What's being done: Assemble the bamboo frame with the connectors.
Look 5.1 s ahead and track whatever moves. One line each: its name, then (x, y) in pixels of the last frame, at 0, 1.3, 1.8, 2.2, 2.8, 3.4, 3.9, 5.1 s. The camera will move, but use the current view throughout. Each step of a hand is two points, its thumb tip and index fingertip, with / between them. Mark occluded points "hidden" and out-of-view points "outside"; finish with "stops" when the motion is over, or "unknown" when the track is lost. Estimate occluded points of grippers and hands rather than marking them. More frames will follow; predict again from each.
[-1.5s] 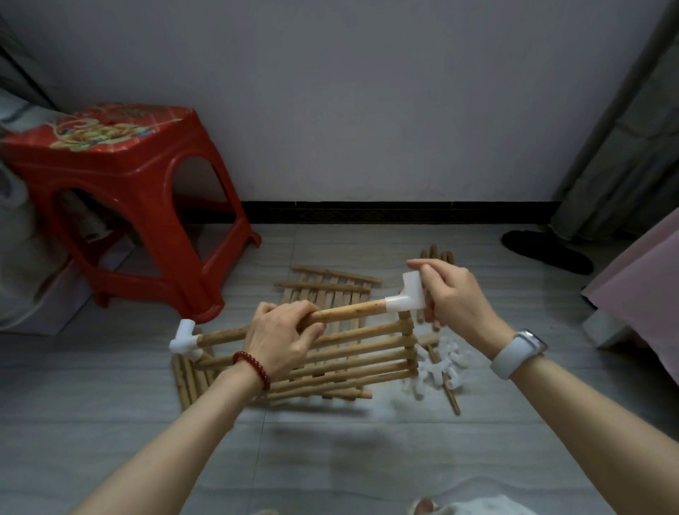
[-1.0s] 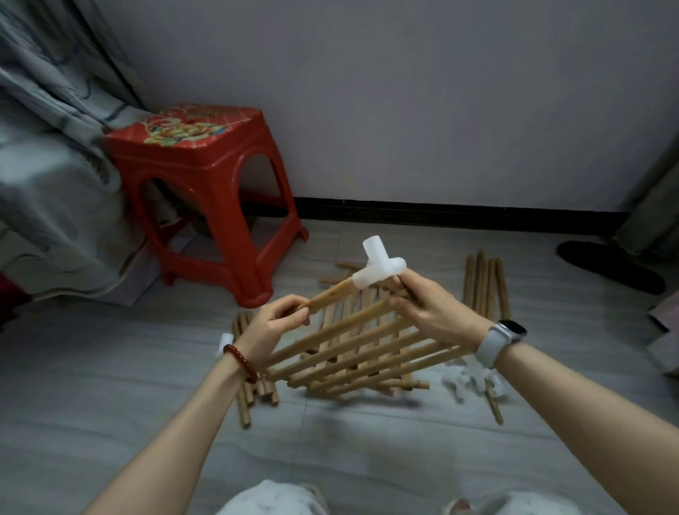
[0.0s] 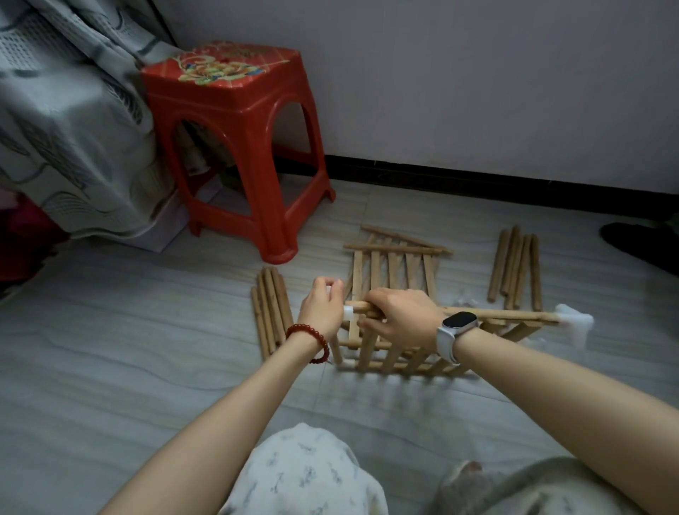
slatted bamboo panel with corner connectors: (424, 345) (430, 342) (433, 341) (433, 337) (439, 336) (429, 331) (408, 321) (414, 269)
white three-way plastic connector: (575, 323) (575, 323) (575, 323) (575, 323) (575, 323) (575, 323) (523, 329) (428, 301)
left hand: (337, 277)/(340, 281) (328, 267)/(327, 285) (338, 267)/(340, 284) (326, 264)/(328, 275) (348, 268)/(357, 280) (400, 300)/(387, 304) (368, 271)/(384, 265) (486, 229)/(453, 233)
right hand: (353, 316)/(365, 312) (356, 308)/(368, 309) (363, 312)/(374, 311) (368, 313)/(386, 316) (392, 322)/(394, 309) (417, 326)/(412, 292) (535, 304)/(525, 316) (539, 324)/(535, 319)

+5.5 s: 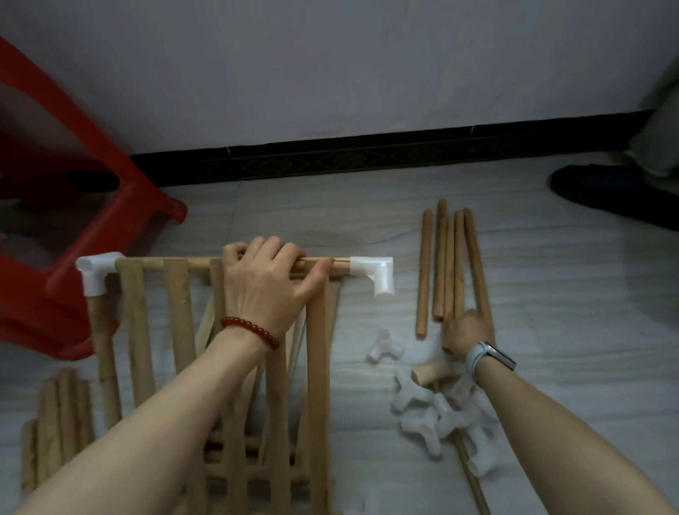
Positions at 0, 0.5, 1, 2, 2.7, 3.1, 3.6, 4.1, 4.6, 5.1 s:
slatted bamboo panel with corner connectors: (217, 372) (183, 443) outside outside outside outside hidden hidden hidden outside
bamboo rod: (459, 265) (468, 285) outside outside outside outside hidden hidden hidden outside
white three-way plastic connector: (376, 271) (376, 271) (376, 271) (376, 271) (376, 271) (319, 422) (126, 397) outside outside outside
left hand: (324, 254)/(298, 268) (312, 307)/(279, 314) outside outside outside outside unknown
right hand: (453, 318)/(464, 322) (468, 305)/(469, 285) outside outside outside outside unknown

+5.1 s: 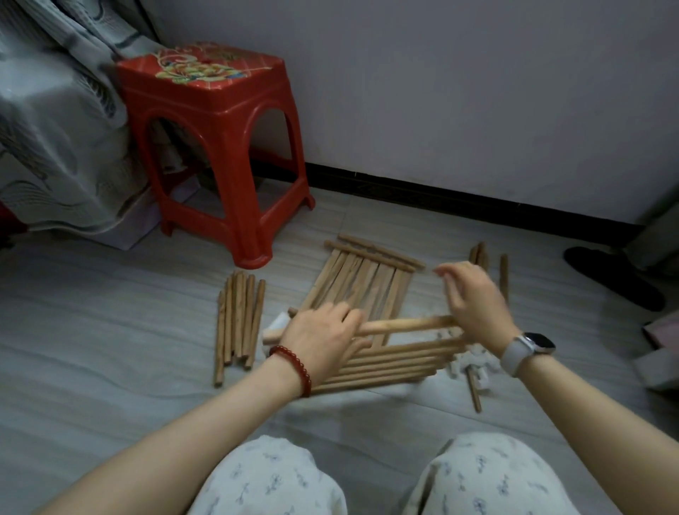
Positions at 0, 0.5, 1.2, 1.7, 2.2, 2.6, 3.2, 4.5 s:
slatted bamboo panel with corner connectors: (377, 361) (394, 348) (383, 341) (377, 338) (379, 337) (378, 340) (375, 411) (367, 396)
bamboo rod: (366, 328) (380, 313) (373, 300) (375, 299) (373, 297) (375, 295) hidden (377, 472)
left hand: (371, 336)/(358, 319) (396, 323)/(365, 310) (398, 304)/(365, 304) (411, 297)/(370, 309) (393, 298)/(359, 302) (399, 295)/(361, 298) (289, 294)/(307, 321) (299, 380)/(306, 368)
right hand: (444, 275)/(434, 269) (493, 288)/(484, 293) (488, 283)/(476, 282) (483, 287)/(472, 277) (493, 270)/(476, 269) (488, 268)/(473, 269) (317, 371)/(327, 360) (316, 479)/(323, 465)

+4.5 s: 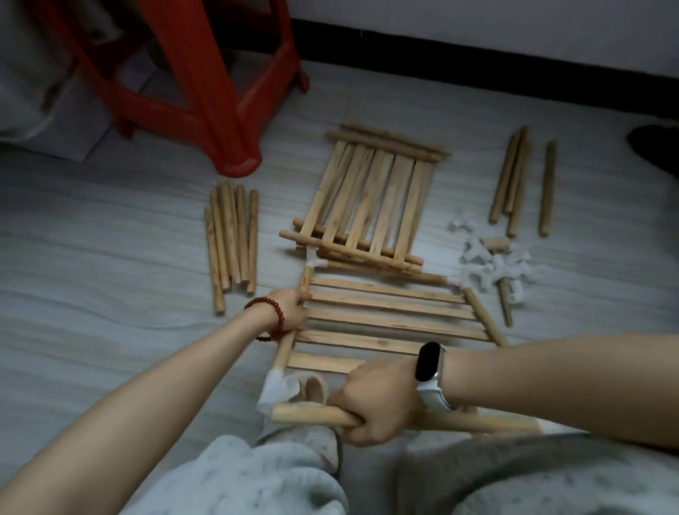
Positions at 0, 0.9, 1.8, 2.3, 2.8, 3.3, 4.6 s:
slatted bamboo panel with corner connectors: (390, 329) (432, 273) (435, 271) (432, 265) (454, 263) (458, 269) (450, 263)
bamboo rod: (408, 418) (483, 218) (467, 216) (461, 205) (476, 220) (488, 207) (486, 218)
white three-way plastic connector: (276, 391) (332, 240) (325, 207) (319, 177) (356, 200) (368, 187) (320, 228)
left hand: (306, 307)/(313, 291) (353, 181)/(357, 212) (330, 181)/(335, 212) (310, 155)/(314, 168) (344, 219)/(324, 197) (376, 193)/(342, 188) (322, 232)/(318, 210)
right hand: (335, 430)/(342, 411) (350, 224)/(363, 211) (344, 235)/(354, 227) (344, 229)/(361, 219) (366, 234)/(373, 226) (378, 227)/(387, 219) (375, 228)/(386, 226)

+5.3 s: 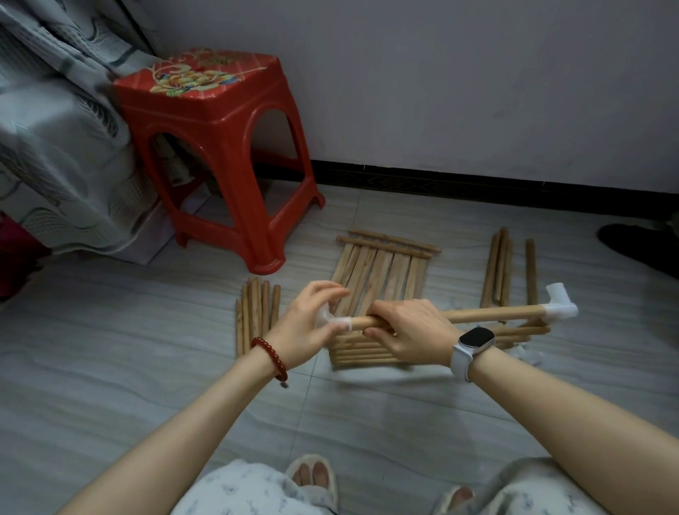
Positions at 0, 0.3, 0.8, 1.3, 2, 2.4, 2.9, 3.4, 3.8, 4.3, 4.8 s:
slatted bamboo panel with corner connectors: (408, 348) (406, 348) (400, 359) (395, 343) (367, 371) (365, 374) (357, 362) (355, 369) (358, 372) (350, 366) (345, 363)
bamboo rod: (446, 316) (445, 315) (444, 319) (459, 295) (484, 362) (476, 377) (463, 370) (467, 375) (465, 377) (472, 360) (469, 357)
white three-way plastic connector: (331, 320) (326, 322) (331, 323) (347, 264) (493, 315) (491, 349) (474, 344) (483, 346) (479, 346) (470, 339) (476, 342)
left hand: (345, 317)/(350, 289) (330, 265)/(347, 288) (326, 265)/(348, 288) (352, 285)/(354, 281) (475, 320)/(459, 320) (486, 351)/(467, 350) (470, 344)/(455, 352) (482, 339)/(440, 361) (484, 342)/(452, 363) (470, 339)/(441, 347) (469, 331)/(453, 356)
right hand: (362, 326)/(369, 321) (361, 320)/(366, 316) (354, 323)/(359, 320) (380, 271)/(376, 269) (476, 284)/(473, 290) (499, 299)/(492, 332) (485, 289)/(479, 322) (486, 301)/(472, 328) (485, 303)/(471, 329) (486, 293)/(467, 320) (481, 295)/(463, 321)

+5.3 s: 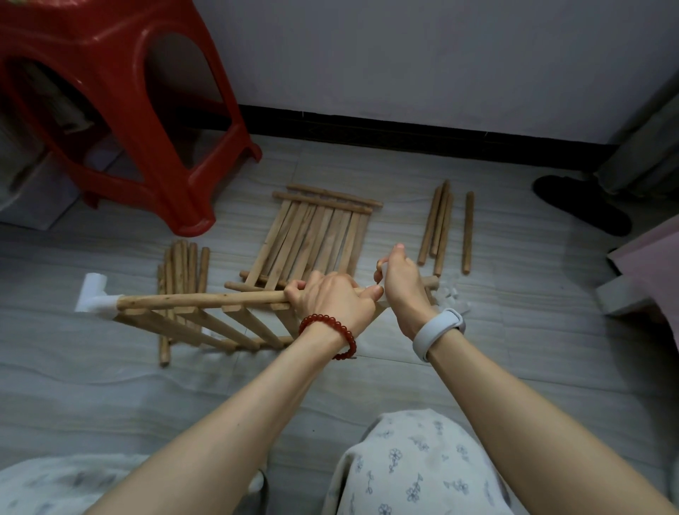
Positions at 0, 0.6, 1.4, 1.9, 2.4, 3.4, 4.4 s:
slatted bamboo panel with corner connectors: (246, 322) (246, 312) (237, 308) (239, 297) (229, 293) (235, 285) (229, 292)
bamboo rod: (380, 310) (361, 318) (359, 311) (352, 305) (348, 298) (342, 306) (341, 306)
white three-way plastic connector: (383, 292) (378, 295) (364, 292) (367, 275) (368, 263) (353, 274) (353, 277)
left hand: (376, 275)/(360, 298) (358, 288)/(344, 285) (347, 277)/(338, 279) (342, 273)/(321, 272) (317, 296)/(301, 290) (353, 259)/(328, 283) (351, 261)/(328, 281)
right hand: (400, 240)/(379, 270) (373, 233)/(371, 265) (377, 234)/(374, 254) (361, 238)/(360, 254) (364, 223)/(361, 243) (363, 229)/(353, 250) (364, 234)/(351, 256)

